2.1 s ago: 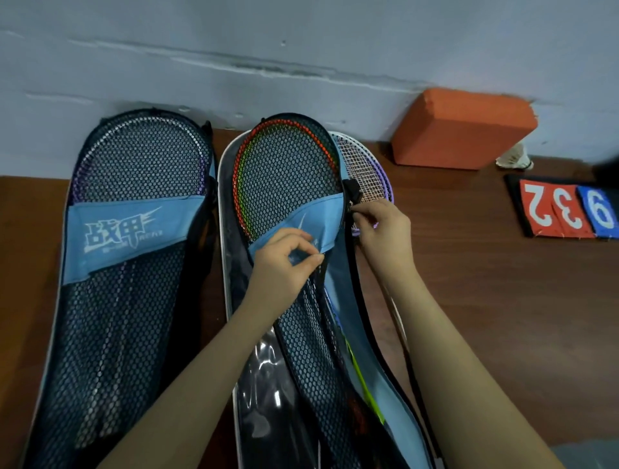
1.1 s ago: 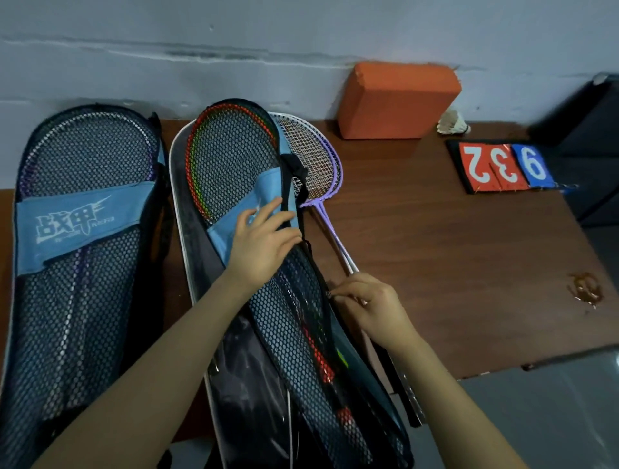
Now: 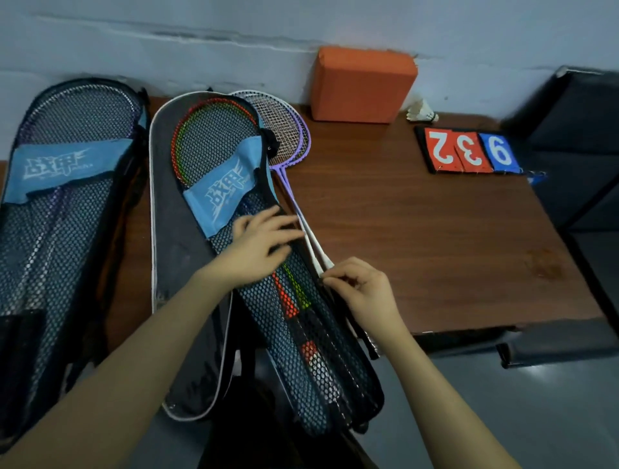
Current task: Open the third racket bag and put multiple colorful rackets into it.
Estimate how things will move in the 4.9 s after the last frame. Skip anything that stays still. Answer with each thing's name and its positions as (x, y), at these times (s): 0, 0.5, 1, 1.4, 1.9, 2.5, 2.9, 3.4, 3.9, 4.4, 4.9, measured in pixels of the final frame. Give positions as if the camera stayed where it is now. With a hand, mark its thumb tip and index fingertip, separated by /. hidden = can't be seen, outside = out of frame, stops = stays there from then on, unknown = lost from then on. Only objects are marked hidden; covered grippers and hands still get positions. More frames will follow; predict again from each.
blue mesh racket bag with red and green rackets: (266, 247) (278, 255) (292, 258) (300, 254) (286, 238) (260, 236) (258, 236) (257, 252) (198, 235) (22, 231) (21, 248)
left hand: (290, 241)/(307, 228) (319, 246)/(319, 247) (348, 258)/(355, 255) (372, 265)/(378, 265) (364, 268)/(363, 269) (283, 304)/(263, 283) (266, 294)/(258, 266) (237, 292)/(236, 259) (133, 283)/(130, 241) outside outside
right hand: (326, 279)/(323, 280) (360, 290)/(357, 293) (411, 324)/(408, 328) (455, 317)/(458, 322) (414, 328)/(417, 314) (324, 294)/(320, 270) (315, 285)/(303, 258) (296, 285)/(285, 259) (235, 274)/(224, 242) outside outside

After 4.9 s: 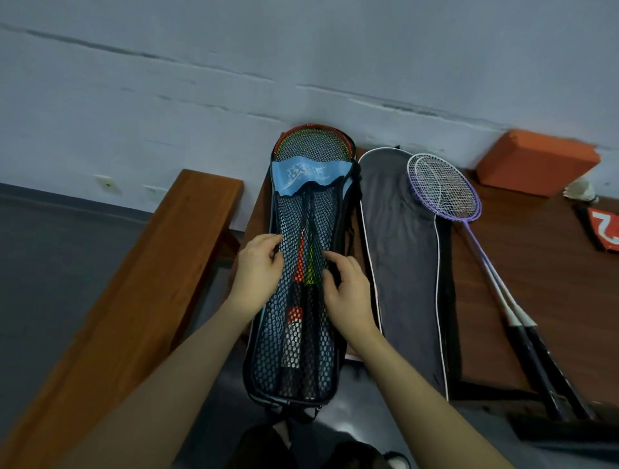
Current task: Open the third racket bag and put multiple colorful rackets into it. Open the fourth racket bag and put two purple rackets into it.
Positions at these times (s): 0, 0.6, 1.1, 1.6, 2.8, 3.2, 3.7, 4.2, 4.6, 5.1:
blue mesh racket bag with red and green rackets: (307, 247) (305, 257) (299, 258) (290, 253) stops
black racket bag with clear front and white trim: (404, 266) (404, 266) (404, 266) (399, 264) (383, 258) (380, 263) (377, 262) (374, 252) (380, 236) (413, 231)
left hand: (278, 252)/(280, 234) (273, 280)/(261, 279) (359, 277)/(347, 264) (396, 282)/(379, 269) (366, 261)/(354, 245) (436, 232)/(419, 230) (417, 238)/(417, 225) (403, 224)/(406, 211) (394, 217)/(400, 202) (427, 213)/(431, 188)
right hand: (327, 269)/(324, 249) (325, 287)/(328, 269) (399, 281)/(397, 268) (438, 287)/(443, 277) (433, 263)/(435, 242) (431, 269)/(434, 257) (439, 264)/(442, 255) (403, 255)/(408, 236) (431, 247)/(430, 225) (470, 227)/(462, 212)

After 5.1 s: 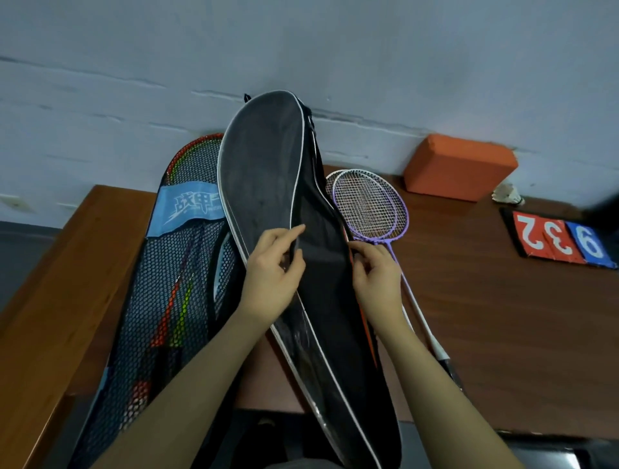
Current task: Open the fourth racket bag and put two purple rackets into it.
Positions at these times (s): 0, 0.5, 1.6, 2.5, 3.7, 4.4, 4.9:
black racket bag with clear front and white trim: (305, 261) (347, 229) (343, 238) (340, 243) (342, 259) stops
pair of purple badminton rackets: (406, 285) (406, 285) (395, 276) (415, 280) (454, 342) (438, 344) (417, 340)
left hand: (298, 249)/(301, 221) (342, 229)/(346, 206) (334, 240)/(337, 223) (344, 242)/(347, 224) (356, 235)/(352, 224) (378, 257)/(376, 237) (369, 244)/(369, 226)
right hand: (359, 257)/(350, 240) (384, 232)/(380, 219) (392, 273)/(398, 278) (412, 287)/(411, 267) (453, 354)/(446, 329) (425, 342)/(430, 317) (407, 347)/(407, 326)

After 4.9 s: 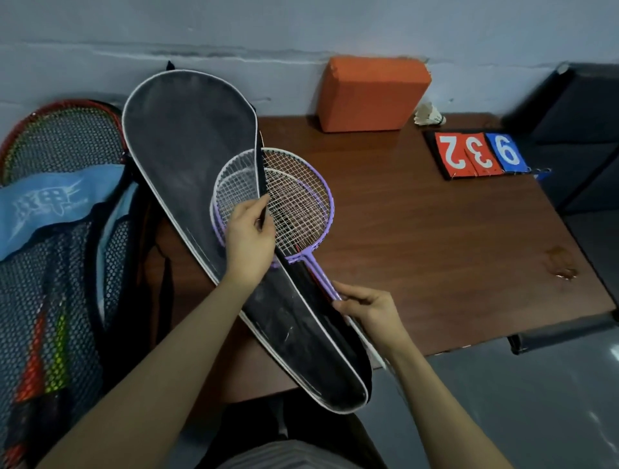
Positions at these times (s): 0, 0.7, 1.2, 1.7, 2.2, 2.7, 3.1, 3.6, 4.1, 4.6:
black racket bag with clear front and white trim: (242, 237) (249, 245) (239, 267) (243, 277) (267, 306) (259, 318) (251, 343) (267, 386) (278, 389) (287, 387)
pair of purple badminton rackets: (339, 302) (283, 255) (288, 268) (294, 280) (299, 293) (298, 322) (284, 343) (288, 357) (306, 392) (298, 375)
left hand: (268, 211)/(266, 190) (243, 235)/(245, 212) (265, 243)/(261, 218) (316, 365)/(297, 330) (296, 409)/(288, 379) (298, 421)/(287, 389) (306, 431)/(300, 395) (321, 445)/(320, 418) (321, 430)/(317, 402) (336, 416)/(323, 390)
right hand: (333, 310)/(330, 288) (280, 257)/(275, 237) (297, 271)/(298, 253) (371, 365)/(363, 352) (378, 390)/(371, 386) (376, 410)/(356, 404) (362, 443)/(339, 419) (382, 460)/(357, 402) outside/(371, 464) outside/(359, 447)

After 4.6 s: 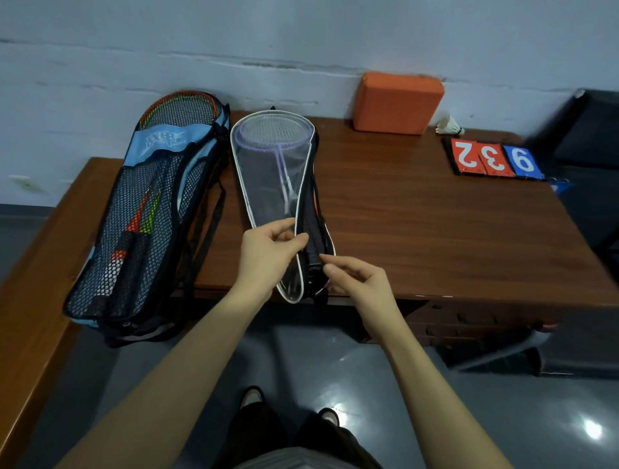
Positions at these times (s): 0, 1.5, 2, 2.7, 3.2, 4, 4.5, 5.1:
black racket bag with clear front and white trim: (280, 198) (337, 207) (317, 196) (314, 172) (321, 158) (316, 153) (316, 162) (318, 178)
pair of purple badminton rackets: (287, 189) (337, 207) (324, 200) (318, 183) (330, 172) (330, 165) (331, 176) (329, 191)
left hand: (308, 235)/(303, 216) (362, 251)/(358, 236) (320, 161)/(319, 158) (329, 127)/(313, 126) (319, 123)/(315, 108) (315, 127)/(311, 109) (315, 125)/(309, 112) (313, 123)/(316, 123)
right hand: (323, 273)/(319, 257) (398, 261)/(399, 251) (344, 167)/(350, 165) (329, 149)/(328, 145) (337, 121)/(334, 118) (316, 100)/(320, 89) (326, 115)/(324, 116) (323, 130)/(320, 128)

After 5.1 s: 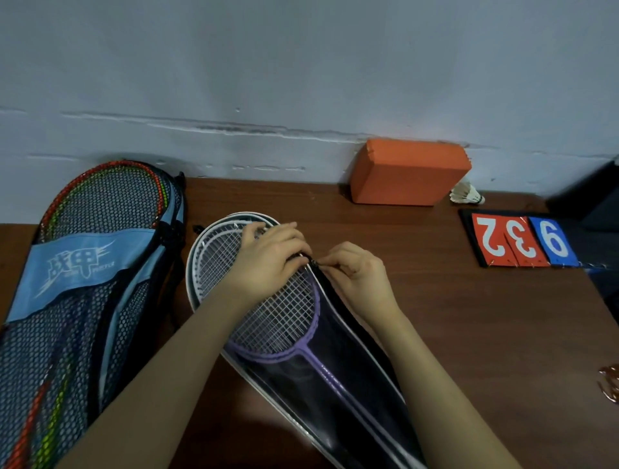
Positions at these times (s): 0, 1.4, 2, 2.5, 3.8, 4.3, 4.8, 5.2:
black racket bag with clear front and white trim: (319, 358) (328, 378) (363, 403) (365, 399) (370, 373) (352, 363) (353, 358) (375, 364)
pair of purple badminton rackets: (339, 389) (352, 404) (374, 411) (370, 400) (377, 378) (359, 365) (360, 363) (379, 366)
left hand: (306, 255)/(310, 250) (342, 315)/(343, 312) (394, 364)/(396, 344) (400, 354)/(397, 349) (461, 374)/(457, 366) (383, 413)/(358, 388) (370, 413)/(331, 377) (383, 417)/(343, 386)
right hand: (323, 267)/(317, 265) (367, 335)/(365, 338) (442, 405)/(443, 411) (473, 421)/(476, 426) (550, 455)/(562, 467) (459, 394)/(452, 360) (433, 404)/(426, 376) (434, 398)/(428, 363)

